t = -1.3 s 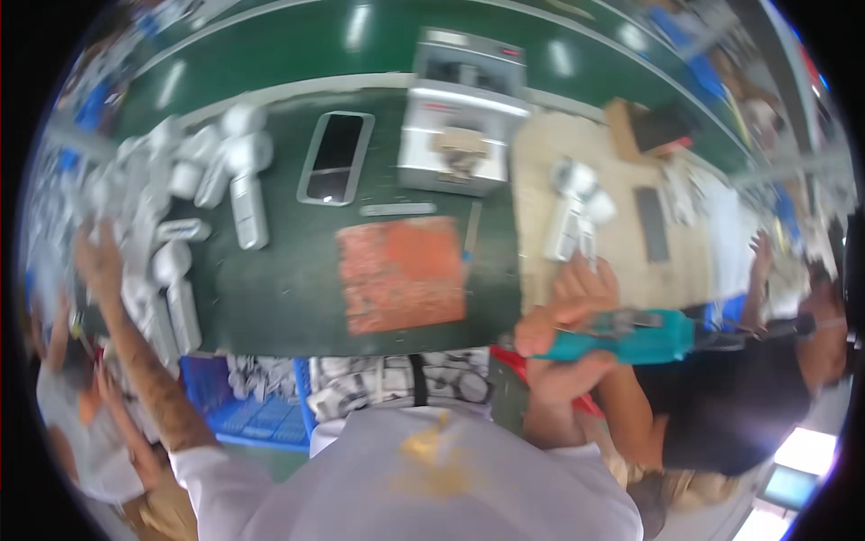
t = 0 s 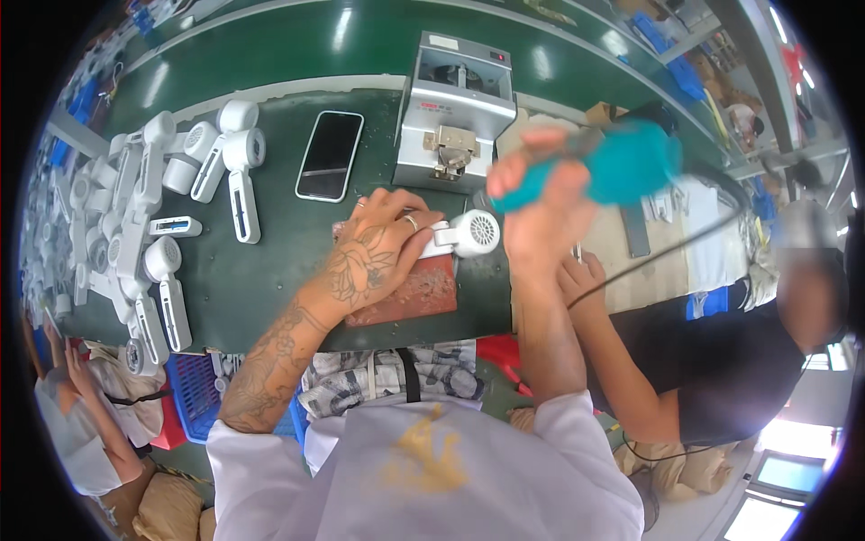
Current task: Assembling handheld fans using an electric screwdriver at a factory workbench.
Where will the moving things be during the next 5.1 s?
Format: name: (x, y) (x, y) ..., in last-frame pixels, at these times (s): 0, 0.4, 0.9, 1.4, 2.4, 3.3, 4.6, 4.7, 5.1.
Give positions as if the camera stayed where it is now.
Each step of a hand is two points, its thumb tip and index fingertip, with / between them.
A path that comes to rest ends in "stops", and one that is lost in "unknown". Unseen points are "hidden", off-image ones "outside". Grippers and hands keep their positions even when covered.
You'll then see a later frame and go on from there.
teal electric screwdriver: (595, 169) (525, 112) (521, 110) (550, 158) (552, 128) (545, 192) (582, 339) (589, 344) (593, 345)
left hand: (422, 237)/(433, 218) (426, 239)/(435, 223) (423, 237)/(436, 219) (425, 235)/(432, 219) (423, 236)/(432, 221) (429, 248)/(434, 222) (351, 174)/(335, 142) (537, 226)/(514, 197) (573, 229)/(542, 210)
right hand: (580, 171)/(522, 141) (480, 102)/(467, 105) (482, 108)/(472, 105) (522, 152)/(488, 145) (511, 107)/(488, 113) (513, 195)/(484, 183) (564, 355)/(528, 311) (555, 365)/(541, 311) (564, 364)/(558, 314)

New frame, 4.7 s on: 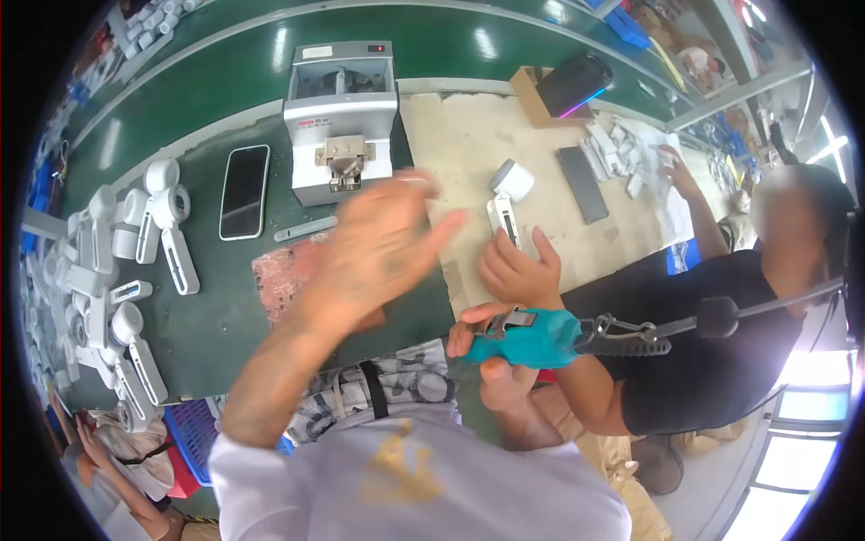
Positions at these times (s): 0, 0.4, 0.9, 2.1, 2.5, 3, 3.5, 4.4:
teal electric screwdriver: (522, 338) (529, 338) (530, 264) (368, 149) (370, 151) (375, 94) (395, 179) (508, 216)
white handheld fan: (504, 204) (491, 190) (356, 258) (346, 255) (346, 254) (351, 251) (346, 251) (87, 277)
left hand: (443, 218)/(415, 192) (502, 207)/(466, 195) (345, 261)/(339, 242) (351, 276)/(337, 238) (354, 272)/(335, 238) (342, 261)/(338, 238) (340, 261)/(338, 239) (98, 317)/(84, 312)
right hand: (480, 370)/(463, 310) (494, 366)/(485, 309) (522, 290)/(441, 234) (325, 169)/(333, 167) (326, 167)/(332, 176) (330, 96)/(332, 108) (351, 200)/(349, 187) (518, 219)/(480, 182)

